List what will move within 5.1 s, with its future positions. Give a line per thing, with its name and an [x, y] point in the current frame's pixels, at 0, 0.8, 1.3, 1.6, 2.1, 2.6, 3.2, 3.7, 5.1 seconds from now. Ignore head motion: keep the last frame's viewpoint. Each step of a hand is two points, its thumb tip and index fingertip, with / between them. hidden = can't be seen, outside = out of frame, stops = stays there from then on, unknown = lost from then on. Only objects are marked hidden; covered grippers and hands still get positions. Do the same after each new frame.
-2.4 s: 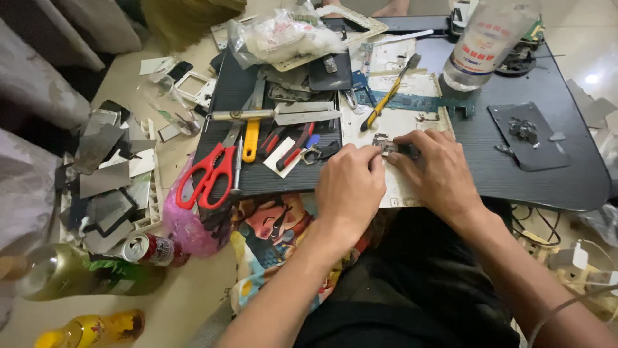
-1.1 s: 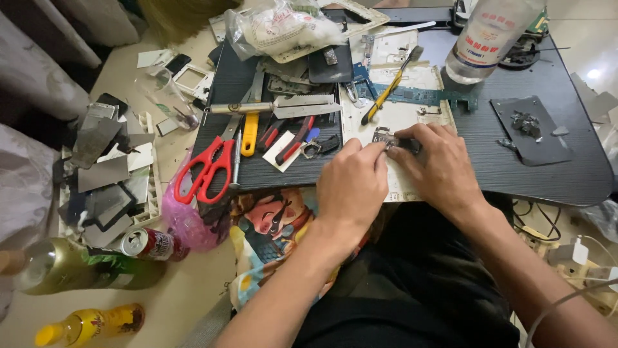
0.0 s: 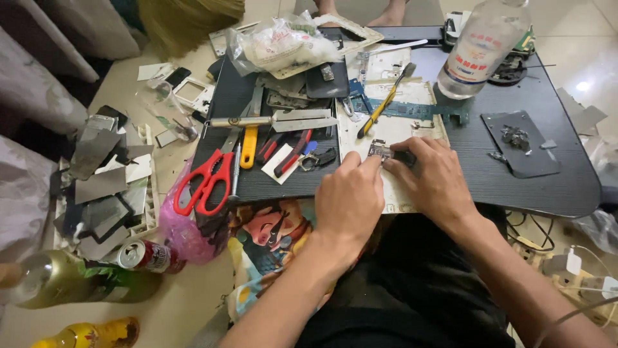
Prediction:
left hand: [374, 174]/[378, 163] [379, 166]/[381, 159] [380, 171]/[381, 164] [381, 169]/[382, 167] [379, 168]/[381, 169] [381, 169]/[382, 168] [382, 171]/[381, 171] [383, 171]/[384, 170] [349, 156]/[351, 151]

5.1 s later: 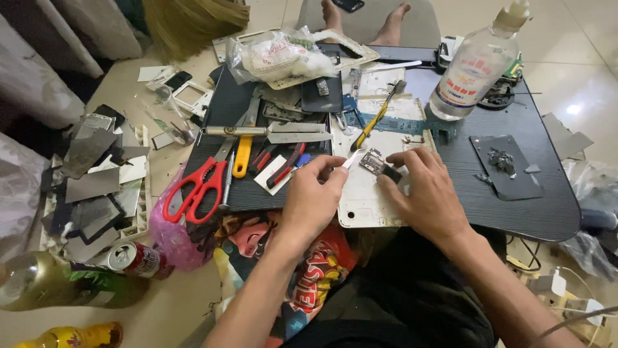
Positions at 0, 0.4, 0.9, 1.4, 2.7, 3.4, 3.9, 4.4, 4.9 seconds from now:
small phone circuit board: [380, 167] [381, 168] [382, 168] [388, 166] [423, 155] [427, 156] [426, 157] [426, 159] [414, 173]
metal peeler knife with tubular handle: [267, 131] [267, 131] [267, 131] [267, 131] [330, 172] [361, 197] [342, 149] [329, 157] [338, 173]
metal tweezers: [348, 162] [331, 172] [324, 169] stops
left hand: [344, 172]/[346, 167] [344, 174]/[336, 166] [323, 178]/[321, 164] [323, 165]/[307, 160] [341, 149]/[342, 141] [365, 177]/[372, 163] [359, 185]/[383, 147] [363, 156]/[357, 142] [368, 161]/[371, 148]
right hand: [383, 180]/[389, 160] [385, 181]/[386, 159] [375, 177]/[386, 155] [381, 166]/[399, 155] [414, 151]/[411, 147] [450, 135]/[406, 135] [448, 139]/[416, 134] [441, 137]/[418, 145] [420, 150]/[414, 163]

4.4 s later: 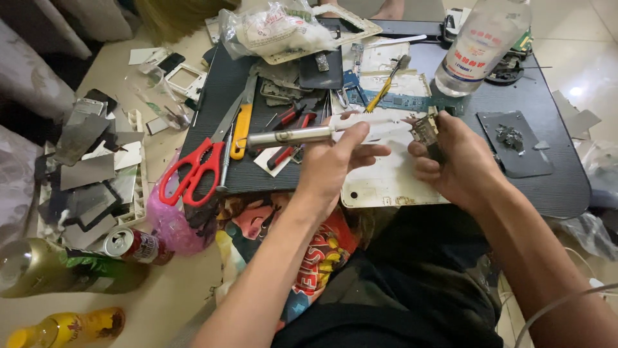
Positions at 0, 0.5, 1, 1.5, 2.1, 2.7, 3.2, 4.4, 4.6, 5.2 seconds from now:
small phone circuit board: [430, 134] [416, 150] [411, 150] [412, 150] [414, 155] [416, 159] [406, 159] [400, 159] [400, 159] [401, 165]
metal peeler knife with tubular handle: [328, 132] [338, 148] [332, 146] [334, 146] [327, 145] [326, 143] [328, 142] [317, 111] [319, 111] [329, 110]
left hand: [365, 131]/[358, 117] [370, 135]/[373, 122] [359, 130]/[372, 116] [379, 134]/[371, 127] [366, 138]/[374, 130] [363, 138]/[373, 135] [361, 143]/[365, 130] [368, 132]/[372, 145] [371, 132]/[375, 142] [382, 137]/[381, 149]
right hand: [447, 111]/[421, 120] [424, 125]/[417, 140] [414, 139]/[407, 144] [411, 144]/[408, 145] [414, 146]/[413, 158] [413, 149]/[411, 162] [405, 156]/[403, 149] [399, 148]/[398, 153] [400, 151]/[398, 155] [402, 154]/[400, 151]

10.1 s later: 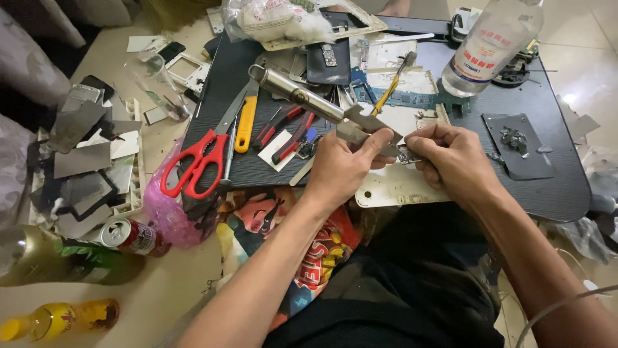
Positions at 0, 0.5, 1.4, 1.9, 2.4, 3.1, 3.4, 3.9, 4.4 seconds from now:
metal peeler knife with tubular handle: [336, 113] [334, 115] [325, 117] [325, 118] [320, 116] [322, 118] [321, 120] stops
left hand: [393, 133]/[390, 138] [395, 133]/[391, 140] [390, 124]/[387, 127] [389, 125]/[387, 128] [382, 125]/[381, 126] [383, 124]/[383, 131] stops
right hand: [415, 143]/[412, 140] [415, 142]/[413, 141] [421, 139]/[412, 130] [420, 135]/[408, 131] [412, 138]/[404, 134] stops

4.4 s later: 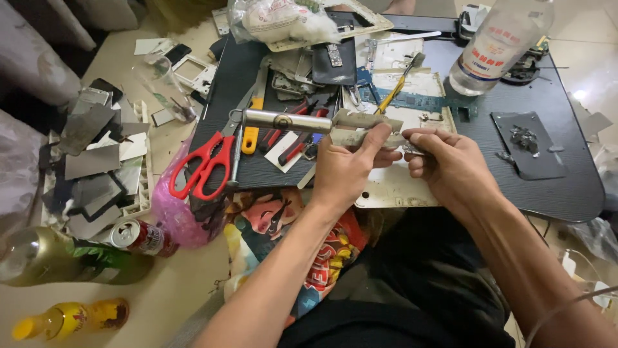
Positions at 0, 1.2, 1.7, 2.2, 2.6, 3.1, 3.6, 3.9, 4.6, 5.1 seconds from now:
small phone circuit board: [413, 148] [411, 153] [404, 157] stops
metal peeler knife with tubular handle: [326, 126] [323, 124] [337, 119] [341, 115] [347, 112] [341, 112] stops
left hand: [388, 128]/[390, 136] [385, 128]/[386, 135] [390, 135]/[384, 145] [394, 134]/[383, 148] [394, 136]/[384, 149] [390, 135]/[382, 142] [385, 132]/[379, 142] [387, 131]/[382, 138] [391, 136]/[381, 152] [386, 132]/[381, 143]
right hand: [416, 137]/[408, 133] [414, 140]/[407, 136] [406, 154]/[406, 130] [402, 167]/[401, 144] [400, 165]/[401, 148] stops

